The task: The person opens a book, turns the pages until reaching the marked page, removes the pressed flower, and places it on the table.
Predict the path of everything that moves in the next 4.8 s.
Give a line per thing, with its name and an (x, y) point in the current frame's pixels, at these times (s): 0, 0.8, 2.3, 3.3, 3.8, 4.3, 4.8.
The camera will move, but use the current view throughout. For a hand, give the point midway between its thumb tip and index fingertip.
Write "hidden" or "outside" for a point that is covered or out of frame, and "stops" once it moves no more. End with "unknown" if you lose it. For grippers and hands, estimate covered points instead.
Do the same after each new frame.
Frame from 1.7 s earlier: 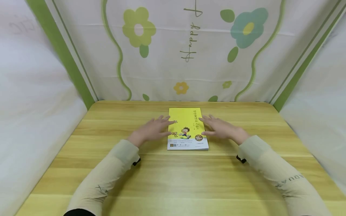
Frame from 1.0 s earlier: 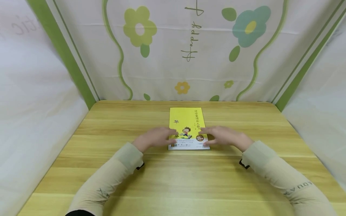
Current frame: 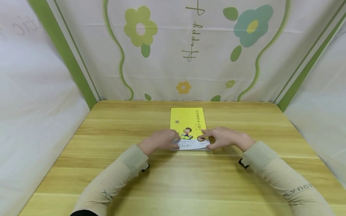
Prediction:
yellow children's book: (188, 128) (188, 128) (188, 128) (188, 128) (188, 128) (178, 127) (174, 126)
left hand: (179, 147) (189, 147) (193, 140) (188, 123) (183, 120) (174, 127) (172, 129)
right hand: (204, 143) (202, 139) (209, 138) (204, 146) stops

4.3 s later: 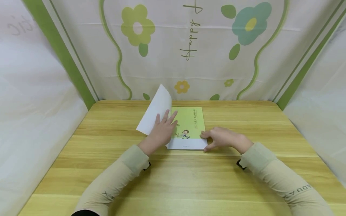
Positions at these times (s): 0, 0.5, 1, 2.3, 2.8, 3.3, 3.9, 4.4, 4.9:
right hand: (203, 145) (203, 145) (204, 144) (204, 119) (199, 118) (186, 121) (176, 128) (172, 134) (171, 136)

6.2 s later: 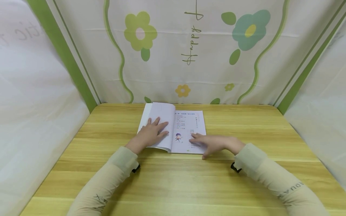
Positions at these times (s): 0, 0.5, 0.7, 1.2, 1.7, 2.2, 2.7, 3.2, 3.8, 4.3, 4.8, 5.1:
right hand: (196, 151) (199, 150) (200, 149) (202, 147) (201, 141) (197, 125) (190, 127) (182, 129) (175, 132) (172, 135) (169, 137) (169, 137)

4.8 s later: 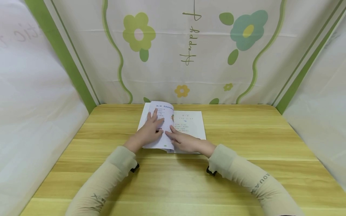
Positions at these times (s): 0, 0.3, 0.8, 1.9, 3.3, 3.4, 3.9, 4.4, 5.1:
left hand: (163, 125) (168, 128) (169, 130) unknown
right hand: (168, 137) (168, 138) (173, 141) unknown

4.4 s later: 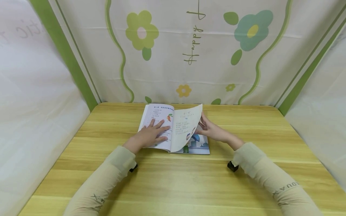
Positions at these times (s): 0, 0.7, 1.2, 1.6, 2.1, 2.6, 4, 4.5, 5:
right hand: (199, 120) (184, 127) (176, 133) (171, 141) (171, 144) (178, 142) (201, 149) (200, 144) (197, 136)

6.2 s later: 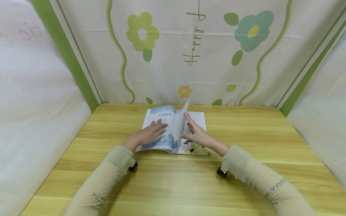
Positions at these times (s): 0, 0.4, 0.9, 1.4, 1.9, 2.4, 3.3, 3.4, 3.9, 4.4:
left hand: (166, 128) (160, 117) (156, 111) (164, 120) (168, 127) (166, 127) (169, 129) (170, 130) (168, 131) (168, 134)
right hand: (183, 124) (178, 132) (173, 138) (170, 139) (171, 141) (184, 147) (198, 150) stops

